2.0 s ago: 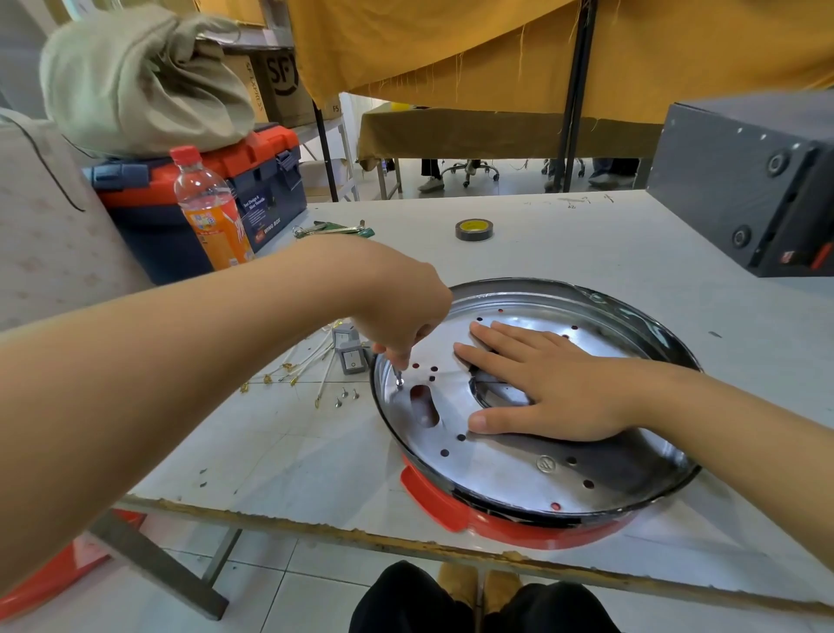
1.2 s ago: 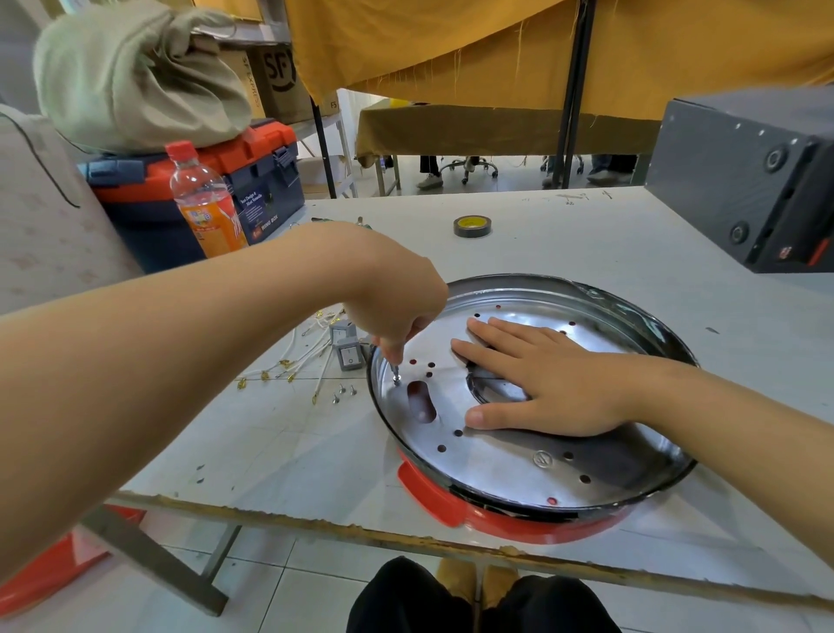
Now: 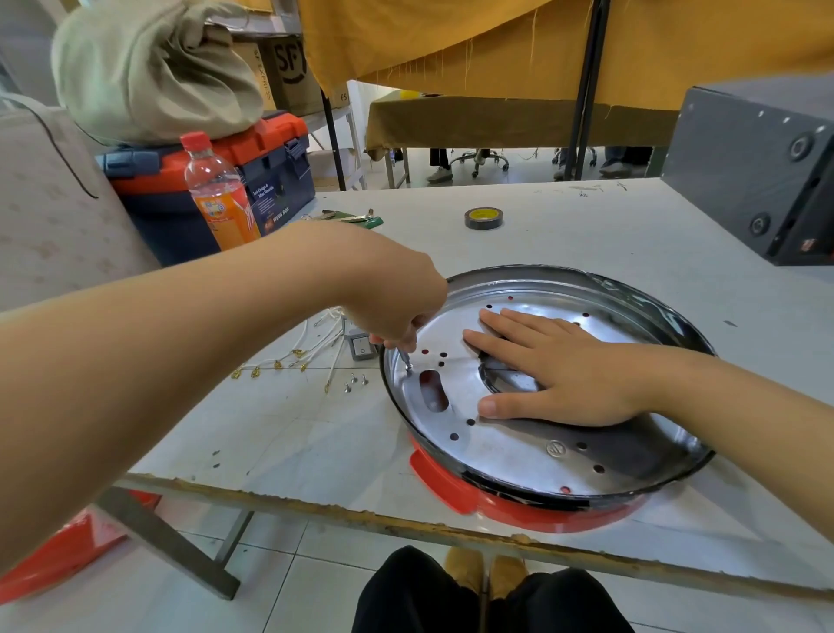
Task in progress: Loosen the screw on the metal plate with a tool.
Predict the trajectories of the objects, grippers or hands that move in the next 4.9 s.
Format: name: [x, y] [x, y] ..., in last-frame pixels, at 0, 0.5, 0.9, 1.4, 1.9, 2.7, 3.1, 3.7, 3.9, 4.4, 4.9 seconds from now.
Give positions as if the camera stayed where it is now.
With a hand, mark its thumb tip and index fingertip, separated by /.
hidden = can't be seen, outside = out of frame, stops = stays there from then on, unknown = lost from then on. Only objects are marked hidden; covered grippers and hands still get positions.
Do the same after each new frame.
left hand: [423, 338]/[394, 339] [425, 340]/[398, 339] [409, 347]/[418, 340] [422, 346]/[408, 338] [421, 347]/[403, 336] [422, 355]/[420, 342] [418, 352]/[417, 355] [418, 353]/[406, 355] [421, 356]/[407, 352] [415, 344]/[403, 344] [404, 340]/[402, 347]

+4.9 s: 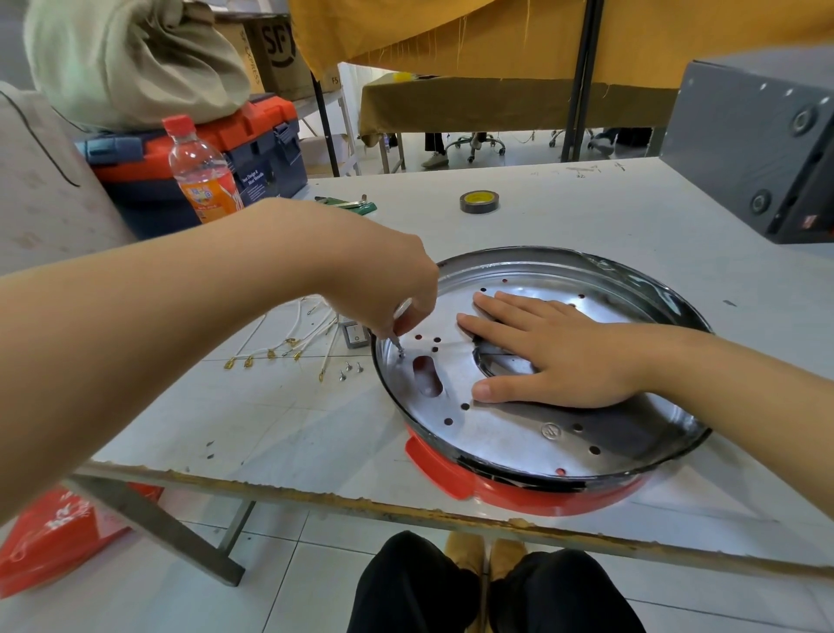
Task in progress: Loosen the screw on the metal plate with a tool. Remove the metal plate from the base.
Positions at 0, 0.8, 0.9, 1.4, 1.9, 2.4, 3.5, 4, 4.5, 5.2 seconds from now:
small metal hex key: [396, 342] [392, 340] [393, 342] [396, 342] [395, 342] hidden [392, 286] [359, 270] [286, 319] [330, 353]
small silver screw: [400, 356] [400, 356] [401, 355] [403, 356] [401, 355] hidden [424, 306] [406, 280] hidden hidden
left hand: [398, 326]/[395, 334] [401, 321]/[388, 330] [403, 324]/[398, 331] [411, 319]/[403, 321] [405, 320]/[394, 318] [404, 330]/[401, 333] [424, 297]/[425, 305] [404, 277]/[406, 276] [335, 325]/[340, 317] [349, 363]/[354, 358]
right hand: [480, 391]/[449, 310] [480, 391]/[449, 310] [480, 391]/[449, 310] [479, 391]/[448, 310] [478, 390]/[449, 310] [477, 391]/[449, 311] [451, 309]/[443, 292] [399, 259]/[398, 265] [352, 310]/[363, 318] [453, 400]/[427, 335]

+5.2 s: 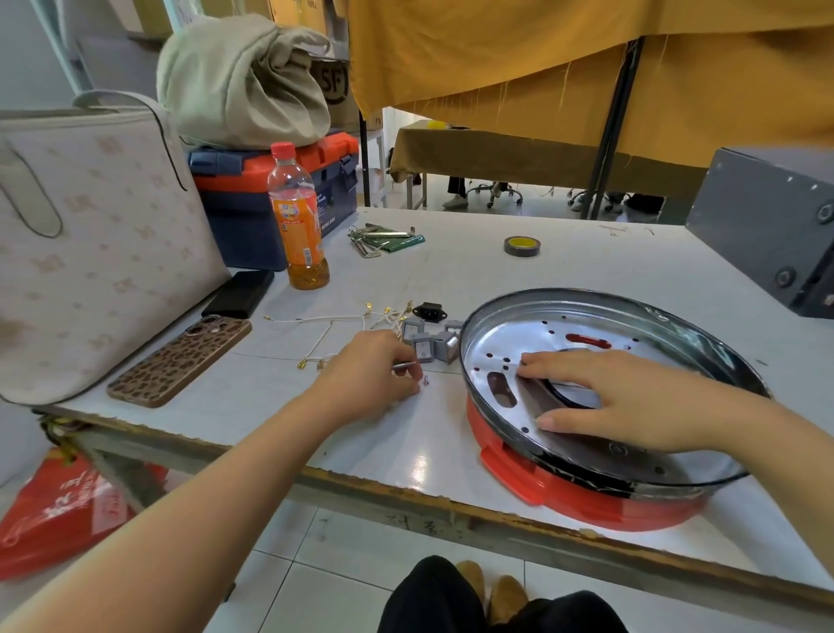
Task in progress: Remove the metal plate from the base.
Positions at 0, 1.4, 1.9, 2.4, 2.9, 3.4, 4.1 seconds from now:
round perforated metal plate: [606, 388] [606, 388] [606, 388] [603, 324] [592, 253] [572, 279] [564, 285]
small metal hex key: [405, 364] [794, 437] [782, 439] [782, 439] [782, 439] hidden hidden
left hand: [420, 376]/[422, 372] [744, 512]/[692, 463] [672, 503]/[682, 481] [615, 367]/[638, 358] [512, 229]/[505, 220] [506, 250]/[508, 271] [522, 273]/[507, 300]
right hand: [531, 416]/[502, 357] [770, 413]/[788, 437] [789, 375]/[774, 396] [735, 320]/[724, 334] [701, 248]/[695, 270] [654, 284]/[649, 298] [631, 304]/[645, 315]

